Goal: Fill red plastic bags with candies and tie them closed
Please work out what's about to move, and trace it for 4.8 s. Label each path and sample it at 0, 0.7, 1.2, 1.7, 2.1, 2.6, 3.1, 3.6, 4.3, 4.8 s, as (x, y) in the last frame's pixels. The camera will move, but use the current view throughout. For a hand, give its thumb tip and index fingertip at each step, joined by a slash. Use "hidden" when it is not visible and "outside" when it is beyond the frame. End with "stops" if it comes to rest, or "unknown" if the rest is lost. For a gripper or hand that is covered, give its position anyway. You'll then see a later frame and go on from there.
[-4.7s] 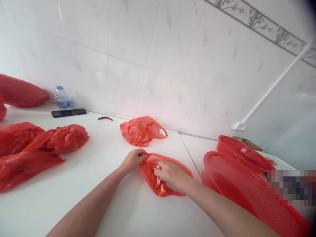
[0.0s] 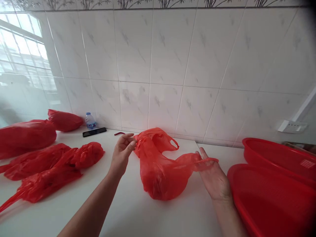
red plastic bag: (164, 177) (169, 194) (164, 202) (164, 212) (166, 210) (165, 210) (169, 203) (179, 189) (158, 194) (101, 172)
left hand: (136, 143)/(134, 136) (161, 169)/(159, 173) (152, 166)/(153, 166) (165, 185)/(163, 179) (158, 173)/(165, 168) (159, 176)/(166, 172) (161, 181)/(156, 184) (162, 181)/(156, 188) (149, 189)/(160, 185) (98, 170)/(105, 160)
right hand: (216, 161)/(209, 160) (183, 170)/(181, 171) (184, 170)/(169, 167) (162, 180)/(162, 183) (168, 175)/(163, 178) (166, 182)/(165, 176) (177, 173)/(174, 168) (198, 173)/(198, 170) (169, 179)/(169, 179) (173, 176)/(171, 177)

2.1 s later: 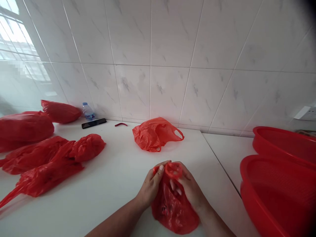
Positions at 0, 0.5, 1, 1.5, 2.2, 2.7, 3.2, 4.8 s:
red plastic bag: (174, 206) (173, 205) (177, 198) (186, 181) (164, 187) (101, 165) (94, 168) (94, 168)
bundle of empty red plastic bags: (156, 134) (156, 134) (156, 134) (156, 134) (156, 134) (156, 134) (156, 134) (175, 143)
left hand: (164, 167)/(170, 161) (165, 169)/(171, 165) (167, 175)/(161, 178) (168, 176)/(162, 183) (153, 182)/(165, 178) (97, 163)/(105, 153) (154, 153)/(148, 135) (162, 163)/(167, 150)
right hand: (175, 169)/(169, 171) (172, 175)/(171, 169) (185, 166)/(181, 160) (205, 164)/(205, 160) (175, 171)/(174, 170) (179, 168)/(176, 169) (178, 166)/(176, 168) unknown

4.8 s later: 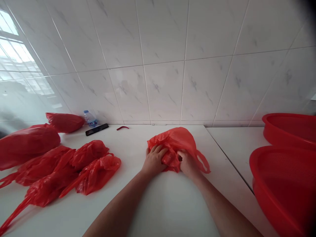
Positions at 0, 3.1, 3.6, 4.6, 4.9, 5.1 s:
red plastic bag: (171, 158) (193, 160) (179, 161) (162, 156) (167, 158) (172, 159)
bundle of empty red plastic bags: (177, 142) (147, 134) stops
left hand: (165, 163)/(169, 150) (168, 157)/(165, 170) (167, 169)/(170, 163) (156, 154)/(156, 152) (160, 158)/(160, 153) (165, 162)/(156, 148)

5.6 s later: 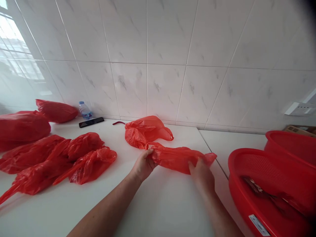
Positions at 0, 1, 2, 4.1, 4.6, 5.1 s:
red plastic bag: (177, 159) (166, 170) (173, 179) (166, 175) stops
handful of wrapped candies: (264, 193) (264, 193) (264, 193) hidden hidden (252, 153)
left hand: (154, 150)/(155, 150) (157, 166)/(160, 167) (167, 176)/(171, 169) (153, 156)/(151, 160) stops
right hand: (190, 162)/(191, 163) (182, 181)/(180, 166) (179, 169)/(182, 155) unknown

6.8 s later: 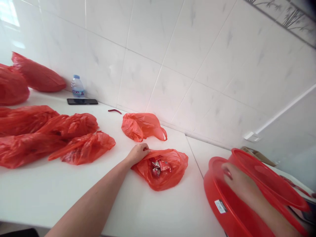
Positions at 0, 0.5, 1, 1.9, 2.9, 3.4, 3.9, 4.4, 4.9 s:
red plastic bag: (162, 169) (158, 169) (159, 168) (162, 162) (170, 164) (172, 160) (166, 164) (170, 167) (163, 173)
red and gold wrapped candy: (227, 172) (186, 170) (154, 169) (154, 169) hidden hidden hidden hidden hidden
left hand: (149, 150)/(148, 153) (149, 150)/(148, 153) (148, 146)/(146, 149) (147, 151)/(147, 147) (145, 135)/(144, 136) (143, 131)/(144, 132) unknown
right hand: (226, 175)/(227, 176) (171, 158)/(170, 149) (178, 158)/(178, 158) (189, 152)/(187, 157) (196, 152)/(196, 150) (202, 150)/(198, 145) (180, 153)/(177, 150) (195, 150)/(186, 151) (165, 160)/(164, 147)

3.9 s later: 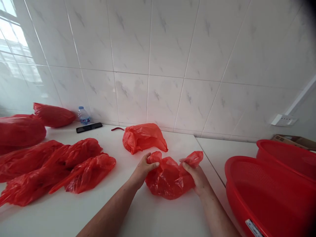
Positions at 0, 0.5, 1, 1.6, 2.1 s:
red plastic bag: (170, 178) (174, 181) (165, 191) (168, 195) (168, 191)
right hand: (184, 161)/(182, 158) (200, 156)/(190, 158) (163, 174)/(165, 158) (169, 171)/(173, 179) unknown

